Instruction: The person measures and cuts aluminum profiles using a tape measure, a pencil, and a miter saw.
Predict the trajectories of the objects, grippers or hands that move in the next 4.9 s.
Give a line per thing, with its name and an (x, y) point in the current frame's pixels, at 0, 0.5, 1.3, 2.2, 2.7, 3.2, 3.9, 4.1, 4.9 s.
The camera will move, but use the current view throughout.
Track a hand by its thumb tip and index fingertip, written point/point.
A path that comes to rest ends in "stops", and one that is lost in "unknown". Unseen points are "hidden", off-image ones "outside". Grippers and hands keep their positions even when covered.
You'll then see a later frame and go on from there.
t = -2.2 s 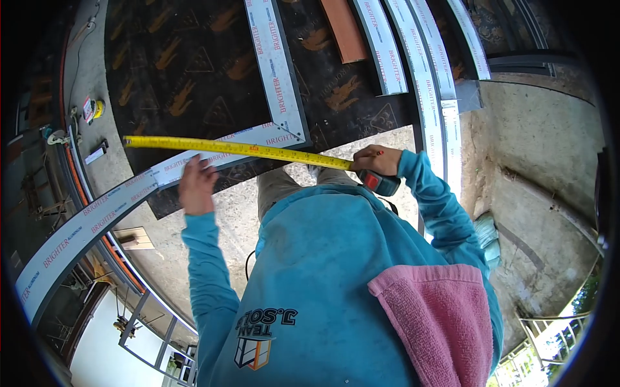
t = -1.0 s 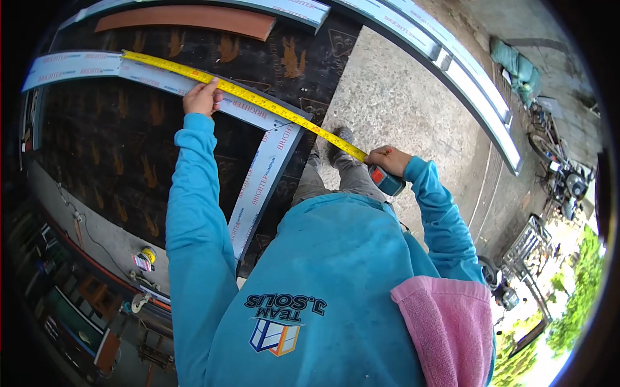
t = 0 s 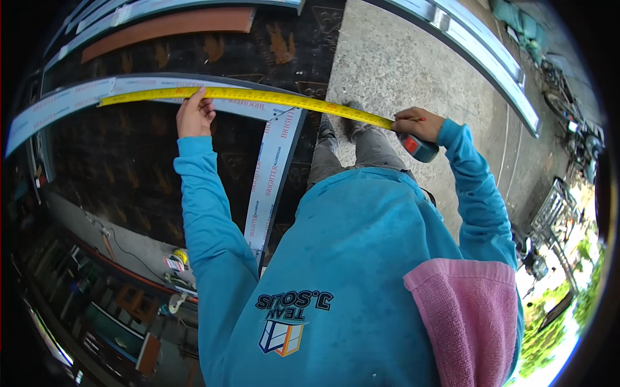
teal tape measure with yellow blade: (418, 146) (437, 51) outside outside outside outside (388, 24) (371, 116) (326, 326)
yellow pencil: hidden (413, 24) outside hidden hidden hidden hidden hidden (316, 328)
left hand: (203, 89)/(202, 91) (225, 234)/(231, 224) (261, 238)/(261, 235) (262, 242)/(264, 243) (263, 254)/(264, 249) (263, 256)/(264, 250) (287, 280)/(288, 276) (297, 291)/(301, 288) (320, 338)/(313, 327)
right hand: (396, 127)/(397, 131) (423, 41)/(418, 31) outside (341, 5)/outside (342, 5)/outside (345, 6)/outside (379, 45)/(382, 36) (356, 136)/(365, 122) (321, 334)/(320, 324)

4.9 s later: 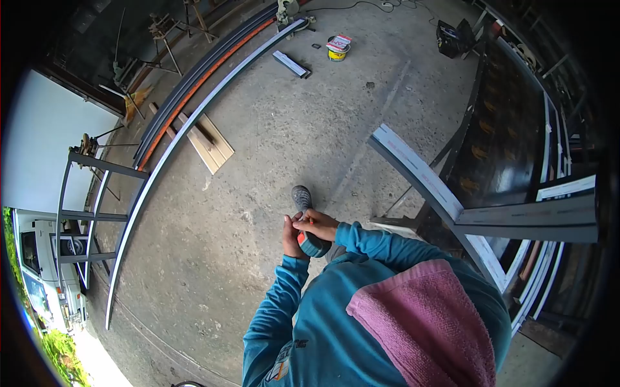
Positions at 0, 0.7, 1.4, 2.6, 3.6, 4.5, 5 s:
teal tape measure with yellow blade: (313, 243) (234, 77) (266, 15) (271, 18) (275, 33) (280, 33) (280, 33)
yellow pencil: (306, 221) (324, 50) outside (314, 4) hidden (341, 29) (342, 30)
long aluminum profile with white film: (170, 147) (170, 147) (170, 147) (170, 147) (279, 22) (297, 14) (297, 14)
left hand: (284, 218)/(306, 214) (221, 57)/(241, 66) (281, 12)/(279, 20) (274, 16)/(272, 19) (278, 32)/(277, 34) (284, 30)/(280, 33) (284, 30)/(281, 33)
right hand: (296, 225)/(303, 226) (230, 73)/(236, 74) outside (314, 6)/(314, 7) (307, 23)/(308, 24) (342, 30)/(343, 31) (343, 32)/(344, 33)

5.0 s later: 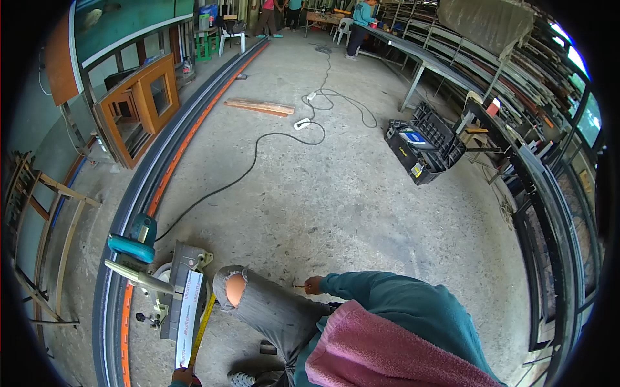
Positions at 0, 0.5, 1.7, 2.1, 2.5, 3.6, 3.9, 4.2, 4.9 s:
teal tape measure with yellow blade: (191, 379) (190, 372) (189, 372) (189, 371) (191, 378) (189, 373) (190, 373) (187, 361) (182, 352)
yellow pencil: (300, 286) (302, 286) (304, 287) (304, 286) (278, 281) (210, 264) (213, 251) (228, 202) (198, 281)
long aluminum profile with white film: (186, 331) (186, 331) (186, 331) (186, 331) (186, 331) (168, 372) (166, 372) (174, 349) (174, 357)
left hand: (190, 367)/(189, 372) (192, 372)/(194, 374) (190, 368)/(191, 373) (190, 366)/(191, 371) (192, 369)/(191, 370) (181, 357)/(173, 363) (182, 356)/(169, 361) (181, 345)/(168, 350) (179, 341)/(171, 346)
right hand: (305, 292)/(308, 291) (309, 292)/(311, 292) (311, 294)/(313, 293) (309, 293)/(312, 292) (281, 271)/(283, 273) (202, 277)/(201, 270) (204, 264)/(204, 257) (217, 216)/(218, 211) (188, 290)/(186, 289)

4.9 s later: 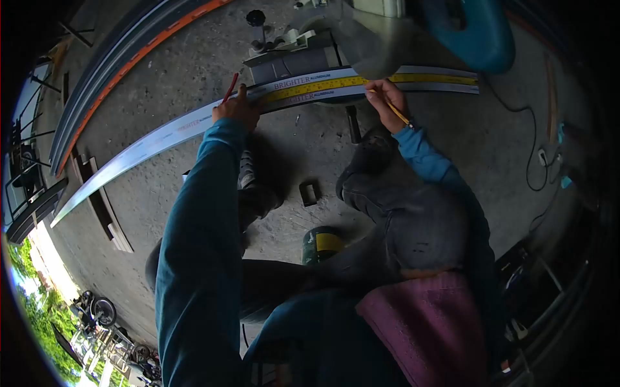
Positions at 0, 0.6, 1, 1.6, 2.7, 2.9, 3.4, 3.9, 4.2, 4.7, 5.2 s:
teal tape measure with yellow blade: (246, 108) (254, 104) (253, 105) (253, 104) (308, 175) (301, 164) (296, 155) stops
yellow pencil: (395, 110) (357, 93) (351, 93) (349, 93) (412, 105) (405, 83) (417, 87) hidden hidden hidden hidden
long aluminum profile with white film: (228, 106) (258, 94) (258, 94) (258, 94) (245, 104) (240, 90) (228, 87) (221, 90) (229, 89) (225, 89) (221, 89)
miter saw with teal handle: (407, 29) (407, 29) (407, 29) (407, 29) (407, 29) (407, 29) (407, 29) (407, 29) (407, 29) (396, 52) (383, 80)
left hand: (263, 100)/(241, 87) (264, 98)/(245, 84) (262, 96)/(244, 84) (263, 97)/(245, 84) (337, 170)/(312, 148) (319, 170)/(308, 136) (264, 97)/(243, 59) (269, 89)/(244, 64) (272, 88)/(243, 62) unknown
right hand: (371, 93)/(369, 88) (334, 90)/(338, 86) (330, 91)/(335, 88) (328, 91)/(335, 89) (402, 92)/(403, 70) (397, 73)/(397, 54) (407, 67)/(405, 49) (412, 67)/(408, 40) (433, 63)/(435, 42) unknown

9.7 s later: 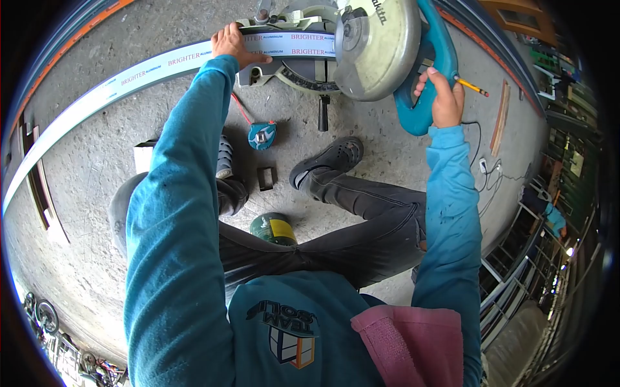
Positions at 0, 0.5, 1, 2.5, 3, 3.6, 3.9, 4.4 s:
yellow pencil: (471, 86) (442, 87) hidden hidden hidden (404, 150) (408, 140) (365, 105)
long aluminum profile with white film: (199, 56) (200, 53) (215, 52) (207, 52) (188, 54) (179, 56) (166, 72) (209, 86)
short cut piece of aluminum profile: hidden hidden hidden (420, 66) (420, 66) (407, 136) (406, 138) (422, 135)
miter saw with teal handle: (394, 48) (399, 35) (398, 36) (413, 35) (421, 23) stops
left hand: (266, 58)/(239, 25) (259, 56)/(240, 25) (261, 57)/(240, 27) (263, 57)/(242, 29) (268, 61)/(243, 26) (265, 60)/(240, 26) (264, 72)/(237, 33) (316, 103)/(303, 67)
right hand: (431, 69)/(426, 70) (421, 79)/(431, 71) (414, 85)/(429, 79) (436, 69)/(447, 73) (430, 77)/(424, 76) (402, 144)/(401, 147) (401, 135)/(403, 140) (361, 98)/(371, 98)

